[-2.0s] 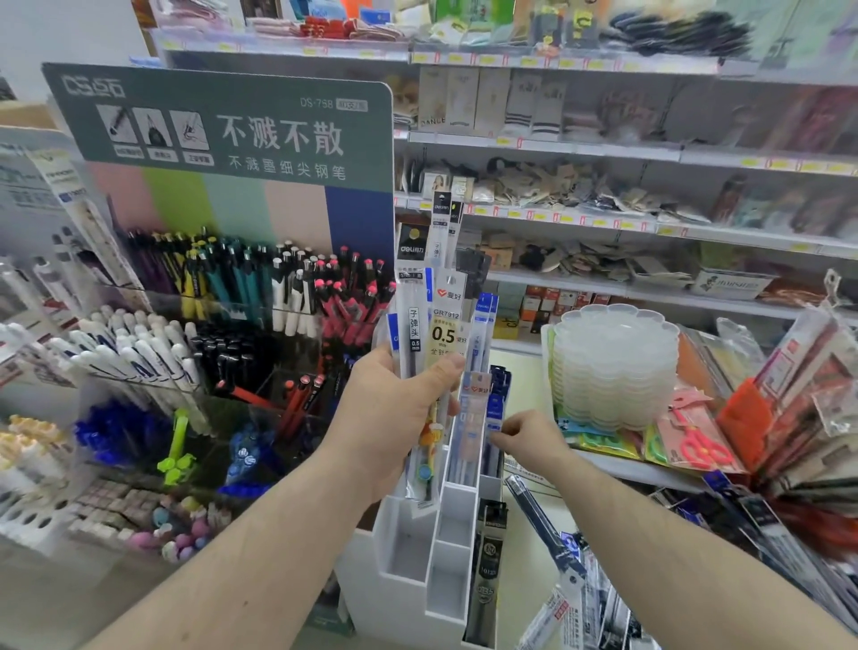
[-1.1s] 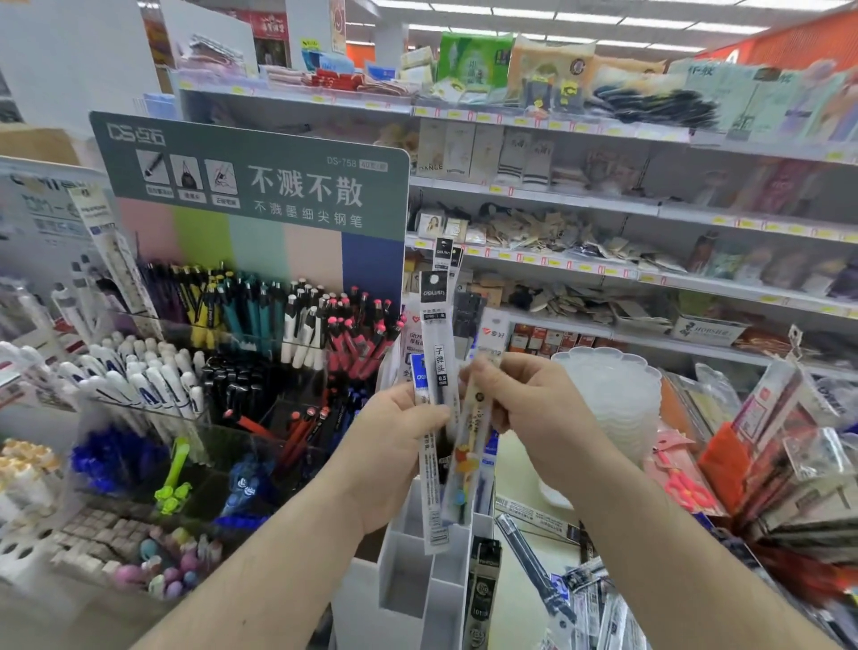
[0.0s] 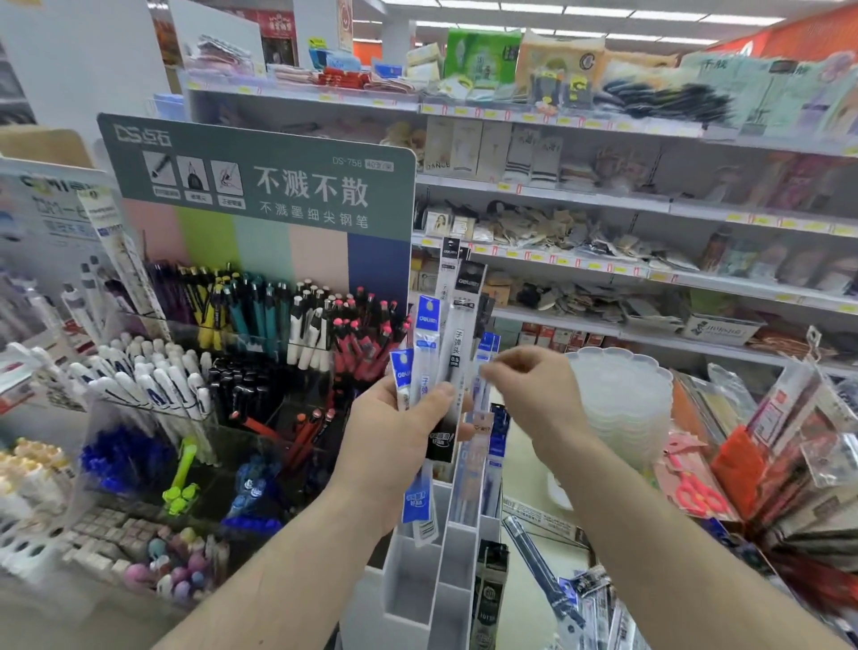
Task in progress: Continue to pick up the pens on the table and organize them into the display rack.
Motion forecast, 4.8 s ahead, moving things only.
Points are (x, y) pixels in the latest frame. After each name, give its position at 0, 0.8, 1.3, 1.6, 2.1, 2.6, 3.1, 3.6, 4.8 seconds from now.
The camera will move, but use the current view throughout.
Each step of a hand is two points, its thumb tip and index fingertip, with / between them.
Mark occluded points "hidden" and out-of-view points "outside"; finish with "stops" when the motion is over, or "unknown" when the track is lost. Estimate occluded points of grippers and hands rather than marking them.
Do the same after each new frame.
cream 0.5 refill pack: (493, 393) (450, 416) stops
black-topped Deli refill pack: (457, 355) (468, 278) (450, 284) stops
blue-ended refill pack: (422, 389) (409, 399) (412, 396) (422, 397) (528, 331) (517, 347) (483, 367) stops
blue-topped barcode refill pack: (409, 436) (403, 442) (403, 443) (408, 437) (414, 442) (417, 445) (446, 434) (524, 459) (499, 470)
left hand: (447, 384)/(457, 376) (424, 361)/(431, 367) (429, 365)/(436, 370) (446, 372)/(451, 380) (434, 374)/(455, 380) (437, 376)/(467, 383) (467, 366)/(490, 371) (528, 432)/(538, 412) (495, 457)/(505, 436)
right hand: (476, 364)/(477, 373) (470, 266)/(473, 294) (451, 308)/(455, 318) (435, 319)/(439, 343) (550, 314)/(543, 325) (535, 327)/(531, 338) (486, 372)/(490, 371) (526, 431)/(523, 424) (500, 455)/(505, 466)

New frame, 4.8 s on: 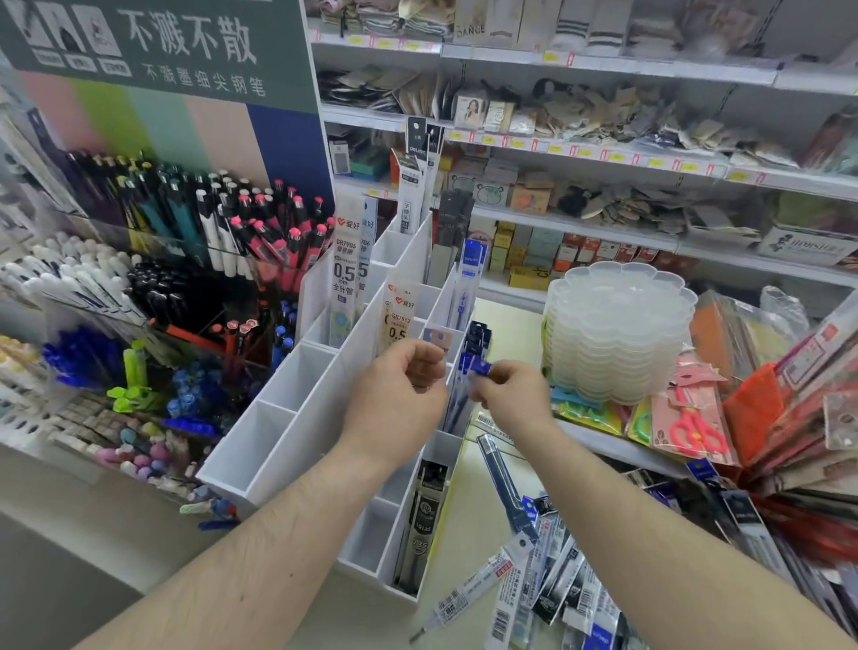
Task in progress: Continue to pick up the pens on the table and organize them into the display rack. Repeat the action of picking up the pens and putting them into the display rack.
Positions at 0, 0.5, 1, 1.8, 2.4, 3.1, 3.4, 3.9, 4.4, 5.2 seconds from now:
bundle of pen refill packs: hidden (552, 560) (552, 560) (553, 544) (550, 548) (543, 523) (567, 525) (568, 489) (559, 461) (564, 446)
navy refill pack: (504, 482) (504, 482) (504, 482) (504, 482) (504, 482) (504, 482) (531, 485) (576, 490) (620, 494) (589, 460)
white 0.5 refill pack: hidden hidden hidden hidden hidden hidden (610, 491) (608, 452) (585, 434) (594, 428)
left hand: (440, 381)/(446, 360) (496, 441)/(513, 424) (537, 571)/(514, 518) (564, 598)/(522, 503) (578, 570)/(519, 494) (544, 540)/(532, 491) (575, 541)/(594, 483) (563, 517)/(574, 453) (552, 489)/(567, 419) (562, 476)/(557, 428)
right hand: (471, 377)/(472, 389) (515, 421)/(515, 404) (615, 540)/(626, 537) (571, 571)/(566, 554) (606, 619)/(573, 583) (629, 552)/(617, 554) (607, 530)/(601, 507) (583, 498)/(569, 491) (618, 529)/(619, 542) (599, 446)/(578, 431)

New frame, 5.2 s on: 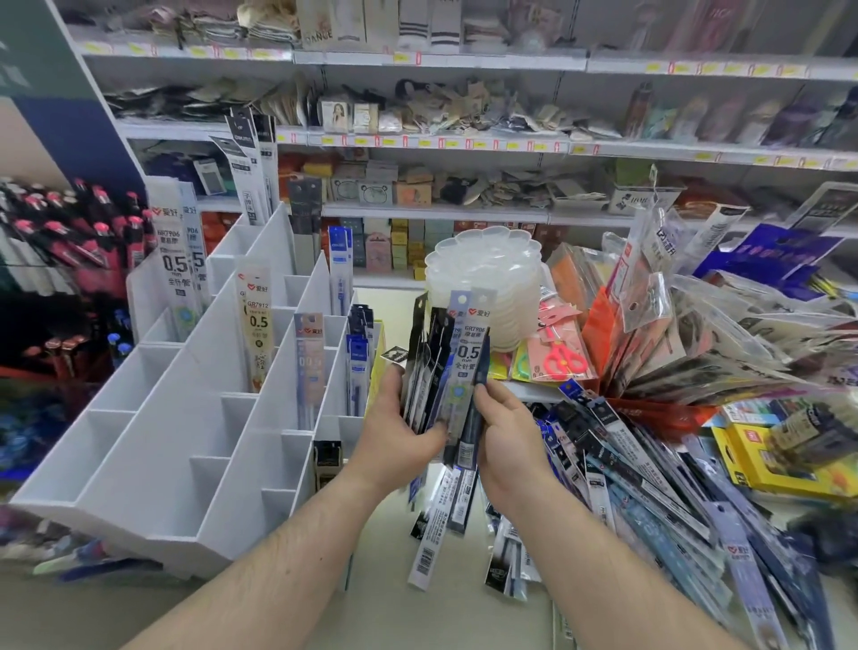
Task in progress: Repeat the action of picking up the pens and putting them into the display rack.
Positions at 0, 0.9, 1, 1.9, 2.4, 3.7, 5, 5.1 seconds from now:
bundle of pen refill packs: (436, 389) (424, 452) (424, 451) (441, 442) (431, 403) (392, 420) (309, 373) (298, 363)
navy refill pack: (475, 402) (461, 442) (465, 444) hidden hidden (390, 401) (398, 355) (411, 344)
left hand: (445, 419)/(433, 377) (452, 458)/(429, 401) (449, 457)/(425, 399) (449, 389)/(414, 359) (478, 463)/(442, 411) (410, 397)/(413, 371) (347, 374)/(337, 344) (330, 371)/(322, 345)
right hand: (473, 384)/(448, 373) (461, 427)/(441, 416) (468, 426)/(448, 418) (421, 498)/(423, 464) (414, 467)/(417, 435) (380, 520)/(386, 439) (406, 314)/(402, 329) (429, 306)/(418, 315)

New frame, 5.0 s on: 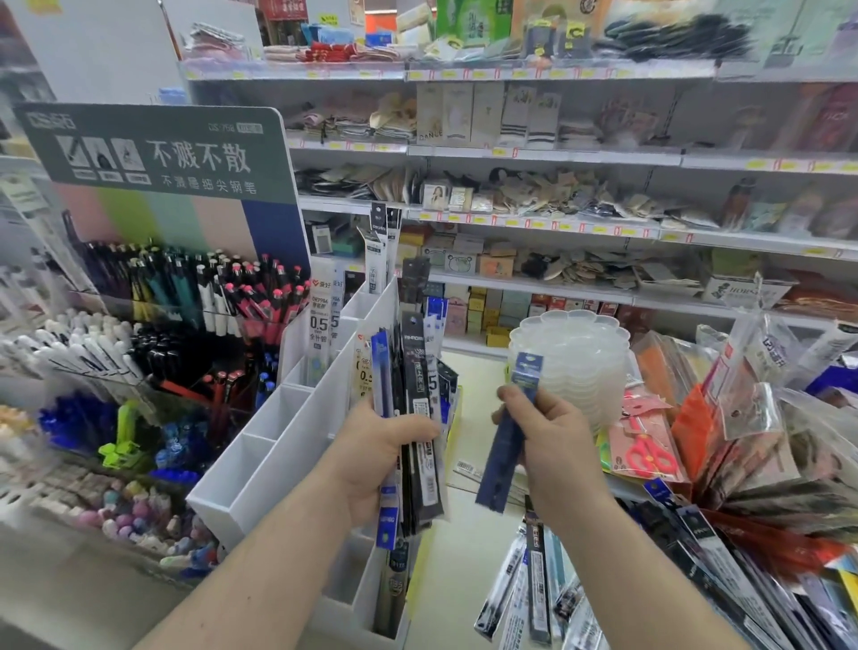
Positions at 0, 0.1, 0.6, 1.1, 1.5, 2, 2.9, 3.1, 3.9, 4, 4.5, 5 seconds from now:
bundle of pen refill packs: (406, 429) (397, 418) (373, 409) (369, 410) (373, 409) (395, 420) (403, 437) (403, 438) (397, 441) (395, 440) (394, 437) (391, 431)
navy refill pack: (509, 432) (515, 422) (492, 346) (444, 365) stops
black and grey refill pack: (420, 415) (410, 405) (380, 390) (380, 389) (380, 388) (408, 403) (445, 404) (443, 399) (461, 409) (458, 412) (432, 417) (442, 419)
left hand: (440, 436)/(433, 406) (423, 430)/(419, 405) (406, 406)/(393, 378) (404, 409)/(392, 378) (404, 409)/(401, 377) (426, 420)/(429, 400) (437, 439)/(433, 408) (438, 449)/(444, 410) (432, 451)/(434, 415) (434, 450)/(437, 414) (428, 442)/(434, 409) (427, 431)/(420, 394)
right hand: (499, 388)/(495, 402) (518, 383)/(507, 389) (498, 348)/(489, 359) (475, 400)/(471, 389) (470, 399)/(464, 385) (409, 426)/(424, 416) (430, 426)/(431, 422) (406, 418)/(417, 415) (433, 410)/(444, 415) (427, 408)/(439, 415) (436, 413)/(431, 398) (445, 413)/(440, 396)

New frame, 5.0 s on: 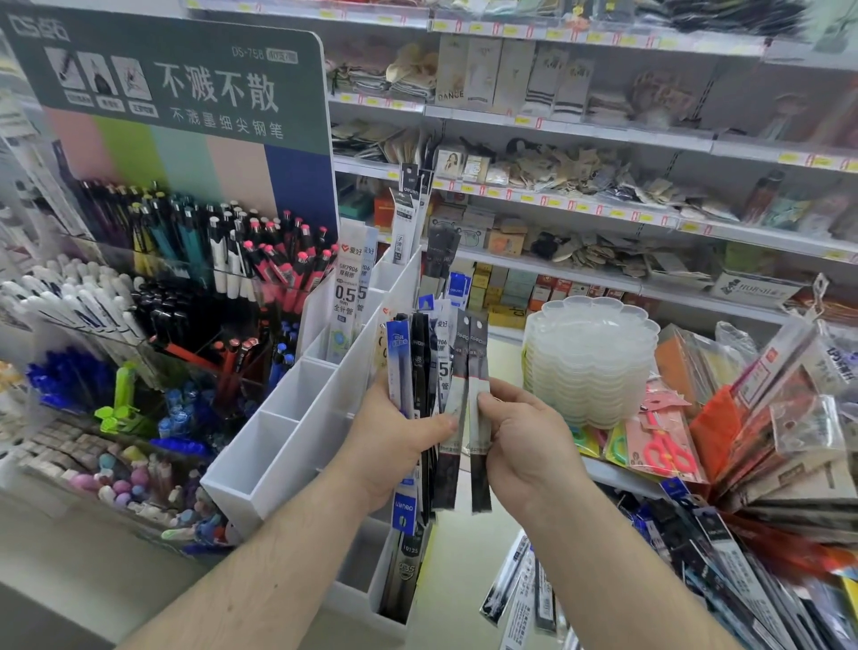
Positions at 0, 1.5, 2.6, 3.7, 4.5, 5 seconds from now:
bundle of pen refill packs: (416, 415) (393, 391) (424, 417) (411, 413) (270, 327) (270, 342)
black and grey refill pack: (479, 409) (436, 265) (437, 258) stops
black and grey refill pack: (453, 409) (431, 270) (433, 260) stops
white 0.5 refill pack: hidden hidden (458, 383) (500, 416) (478, 302) (370, 248)
left hand: (456, 419)/(447, 377) (431, 389)/(436, 371) (460, 433)/(459, 393) (451, 411)/(441, 389) (310, 311)/(294, 297) (304, 322)/(294, 311)
right hand: (475, 400)/(469, 381) (434, 285)/(432, 285) (454, 390)/(445, 393) (502, 404)/(496, 385) (485, 304)/(486, 302) (374, 262)/(370, 266)

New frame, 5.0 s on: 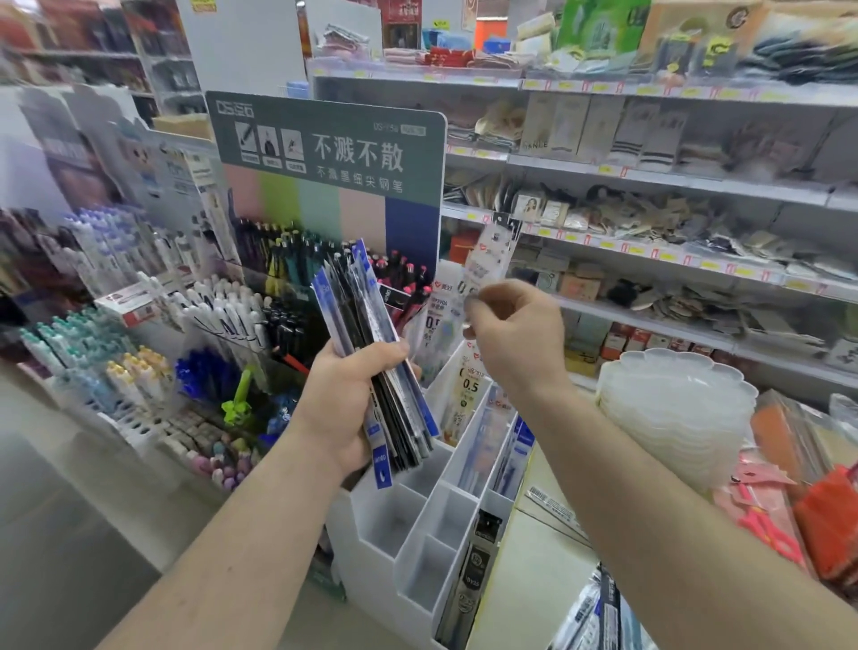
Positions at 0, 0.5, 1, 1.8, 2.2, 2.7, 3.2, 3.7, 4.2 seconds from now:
bundle of pen refill packs: (375, 362) (424, 376) (523, 444) (515, 453) (515, 453) (472, 419) (469, 427) stops
white 0.5 refill pack: (466, 288) (449, 319) stops
black-topped white refill pack: hidden hidden (581, 387) (587, 446) (608, 433) (620, 324) (521, 260) (492, 258) (482, 272)
left hand: (405, 347)/(397, 337) (456, 381)/(468, 351) (552, 453)/(584, 431) (557, 470)/(541, 437) (562, 482)/(541, 434) (512, 423)/(500, 392) (506, 438)/(496, 414) (505, 434)/(507, 410) (503, 435)/(500, 412)
right hand: (468, 299)/(464, 303) (472, 338)/(475, 348) (561, 363)/(565, 368) (593, 390)/(584, 401) (623, 387)/(584, 385) (668, 302)/(652, 318) (533, 226)/(527, 253) (492, 241)/(493, 267) (498, 278)/(504, 270)

